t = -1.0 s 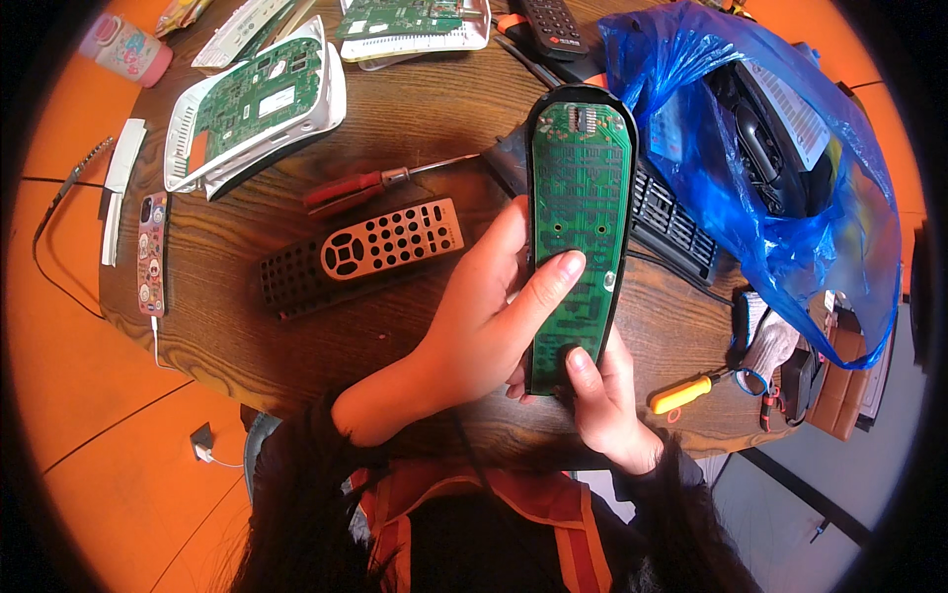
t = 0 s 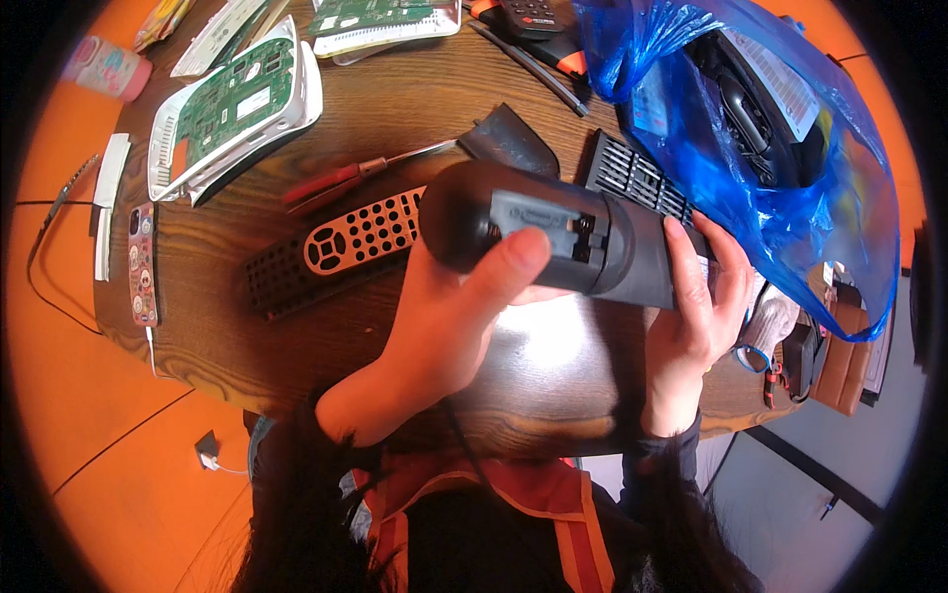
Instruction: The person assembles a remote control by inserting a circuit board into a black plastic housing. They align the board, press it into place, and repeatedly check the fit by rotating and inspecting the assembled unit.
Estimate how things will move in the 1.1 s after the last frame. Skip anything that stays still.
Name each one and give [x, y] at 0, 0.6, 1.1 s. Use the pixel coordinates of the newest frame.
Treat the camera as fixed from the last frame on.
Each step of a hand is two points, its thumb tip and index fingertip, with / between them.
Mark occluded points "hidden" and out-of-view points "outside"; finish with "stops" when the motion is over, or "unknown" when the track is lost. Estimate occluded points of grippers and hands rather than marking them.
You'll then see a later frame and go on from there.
black remote housing with green circuit board: [563, 237] [559, 266] [564, 271]
left hand: [534, 229]/[545, 196] [560, 301]/[549, 245] [588, 305]/[565, 252]
right hand: [674, 267]/[664, 218] [595, 285]/[627, 216] [591, 291]/[624, 219]

